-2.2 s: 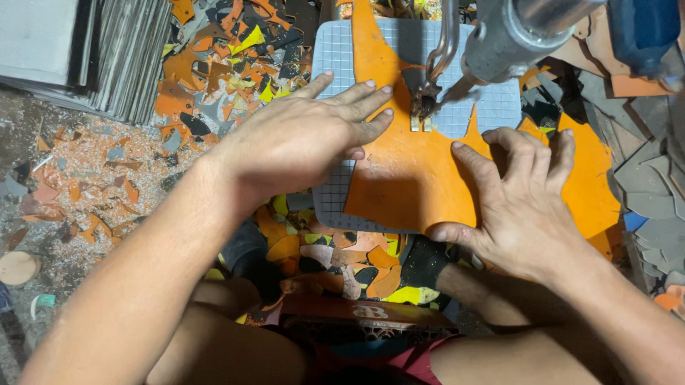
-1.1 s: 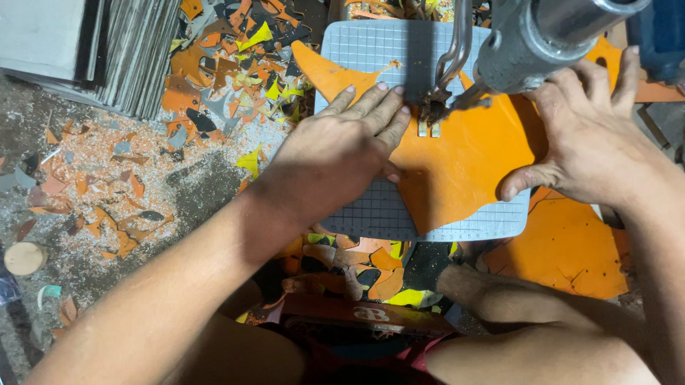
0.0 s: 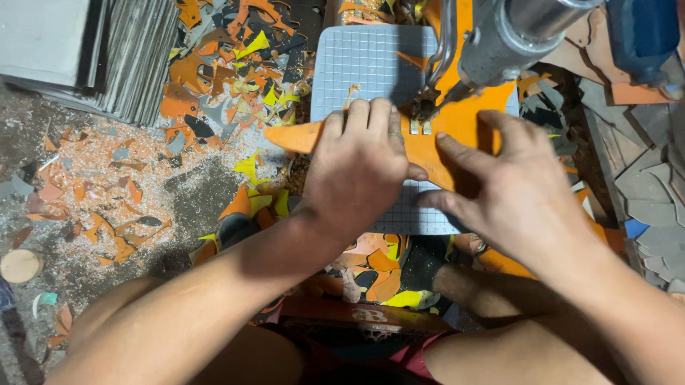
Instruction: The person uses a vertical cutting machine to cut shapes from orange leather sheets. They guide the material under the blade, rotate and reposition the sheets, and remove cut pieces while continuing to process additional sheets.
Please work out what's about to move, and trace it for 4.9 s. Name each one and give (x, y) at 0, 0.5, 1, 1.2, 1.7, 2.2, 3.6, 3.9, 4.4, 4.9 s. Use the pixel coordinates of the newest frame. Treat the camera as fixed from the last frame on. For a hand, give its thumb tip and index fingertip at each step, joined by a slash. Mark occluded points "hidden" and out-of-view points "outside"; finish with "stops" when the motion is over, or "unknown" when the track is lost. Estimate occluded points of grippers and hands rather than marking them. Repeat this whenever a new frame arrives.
large orange leather sheet with a small hole: (460, 112) (409, 60) (407, 56) (406, 57) (407, 51) (399, 42) (393, 38) (394, 36) (386, 40) (378, 28)
left hand: (417, 166)/(386, 108) (349, 224)/(376, 181) (312, 242)/(357, 201) (320, 243)/(361, 203) (347, 242)/(372, 196) (359, 228)/(385, 178) (350, 240)/(358, 171) (365, 208)/(366, 160) (394, 201)/(384, 152) (395, 195)/(386, 145)
right hand: (433, 201)/(446, 139) (457, 176)/(450, 132) (442, 179)/(450, 128) (443, 167)/(450, 124) (449, 153)/(453, 120) (446, 136)/(450, 101) (439, 127)/(452, 91) (442, 111)/(451, 93) (462, 83)/(462, 61) (441, 68)/(456, 64)

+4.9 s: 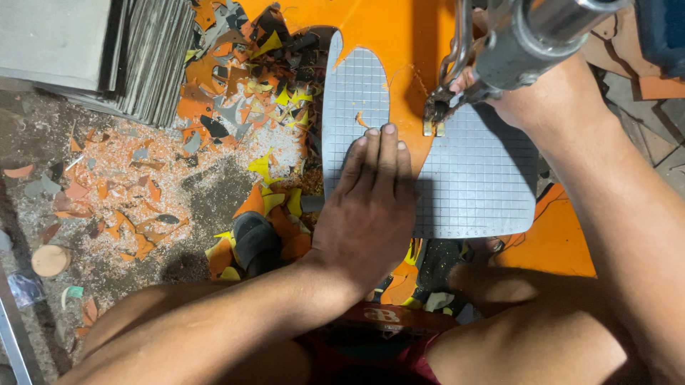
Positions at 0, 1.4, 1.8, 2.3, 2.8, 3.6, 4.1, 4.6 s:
large orange leather sheet with a small hole: (385, 27) (334, 23) (308, 36) (282, 60) (268, 87) (260, 256) (288, 273) (310, 274)
left hand: (405, 195)/(395, 145) (385, 154)/(378, 119) (397, 168)/(366, 133) (408, 156)/(362, 139) (398, 152)/(371, 140) (362, 197)/(381, 152) (374, 174)/(380, 147) (390, 169)/(391, 137)
right hand: (450, 65)/(466, 60) (395, 218)/(435, 192) (413, 210)/(436, 177) (429, 208)/(438, 172) (450, 196)/(449, 158) (501, 158)/(465, 129) (462, 147)/(467, 117) (467, 128)/(469, 110)

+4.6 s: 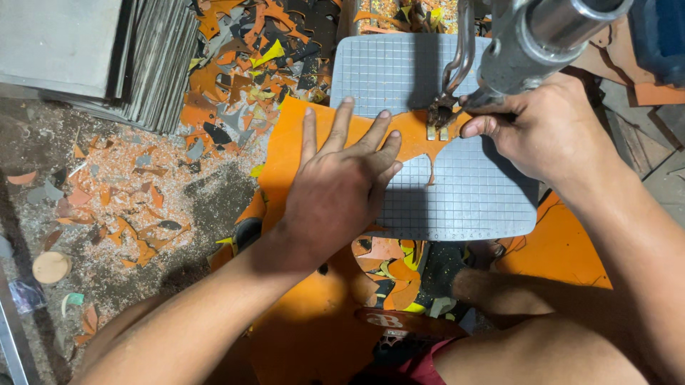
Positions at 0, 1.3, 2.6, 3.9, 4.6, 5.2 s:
large orange leather sheet with a small hole: (316, 273) (285, 179) (315, 103) (292, 199) (475, 268) (545, 198)
left hand: (394, 169)/(395, 138) (386, 102)/(404, 56) (270, 81)/(257, 63) (350, 295)/(358, 294) (389, 365)/(413, 343) (453, 252)/(439, 195)
right hand: (468, 129)/(470, 111) (471, 91)/(456, 77) (507, 93)/(522, 76) (366, 278)/(350, 224) (430, 276)/(455, 189) (482, 249)/(463, 180)

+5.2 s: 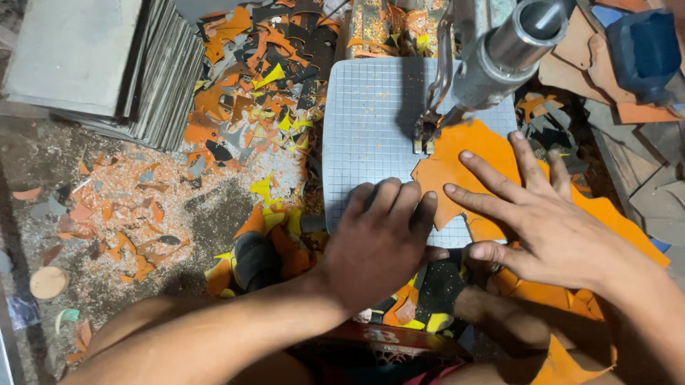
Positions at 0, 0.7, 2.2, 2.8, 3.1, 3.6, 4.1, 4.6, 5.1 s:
large orange leather sheet with a small hole: (524, 203) (523, 186) (520, 189) (501, 231) (494, 251) (474, 262) (430, 259) (351, 219) (348, 211)
left hand: (442, 254)/(427, 202) (437, 243)/(422, 190) (427, 244)/(424, 191) (428, 235)/(417, 187) (410, 242)/(408, 195) (392, 228)/(397, 182) (403, 239)/(389, 188) (404, 289)/(388, 208) (387, 261)/(388, 201)
right hand: (472, 255)/(451, 190) (471, 234)/(446, 175) (469, 231)/(479, 154) (440, 232)/(474, 156) (430, 228)/(468, 160) (424, 224)/(462, 152) (464, 217)/(464, 171) (475, 244)/(455, 208) (468, 233)/(454, 197)

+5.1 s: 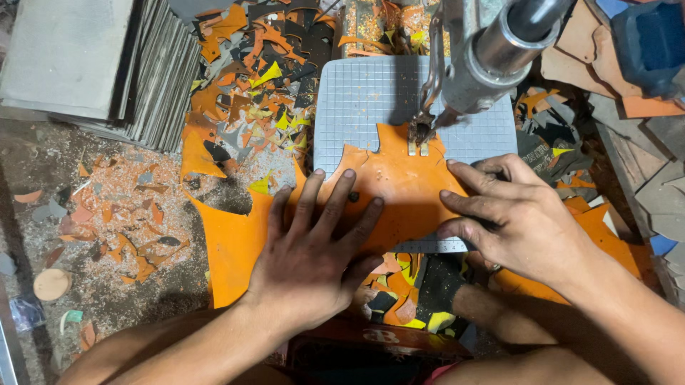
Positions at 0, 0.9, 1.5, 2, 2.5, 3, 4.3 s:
large orange leather sheet with a small hole: (337, 212) (327, 199) (323, 175) (324, 144) (325, 104) (339, 79) (405, 42)
left hand: (376, 264)/(378, 202) (388, 238)/(386, 179) (385, 214)/(386, 155) (380, 190)/(387, 137) (380, 162)/(388, 121) (376, 144)/(389, 109) (381, 89)/(396, 86)
right hand: (462, 234)/(447, 197) (448, 212)/(447, 174) (437, 195)/(449, 161) (432, 183)/(449, 154) (430, 172)/(443, 146) (451, 162)/(453, 137) (441, 144)/(452, 129)

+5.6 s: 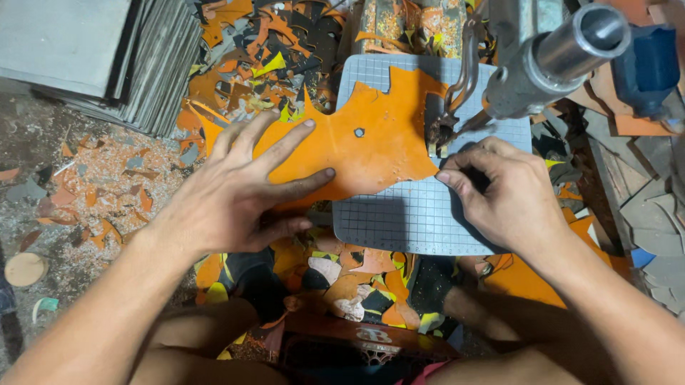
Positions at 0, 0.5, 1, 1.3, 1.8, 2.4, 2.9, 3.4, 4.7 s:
large orange leather sheet with a small hole: (337, 144) (342, 134) (341, 134) (341, 143) (347, 172) (355, 196) (361, 208) (430, 246) (454, 236)
left hand: (304, 232)/(326, 180) (311, 219)/(332, 175) (313, 212)/(331, 163) (330, 216)/(336, 175) (352, 227)/(358, 193) (390, 253)/(388, 220) (400, 255)/(393, 214) (390, 279)/(366, 268) (325, 235)/(368, 224)
right hand: (445, 178)/(452, 169) (449, 169)/(458, 158) (450, 166)/(457, 157) (456, 155)/(462, 148) (462, 145)/(463, 141) (475, 142)/(464, 131) (470, 142)/(480, 138) (428, 290)/(449, 220) (432, 280)/(450, 223)

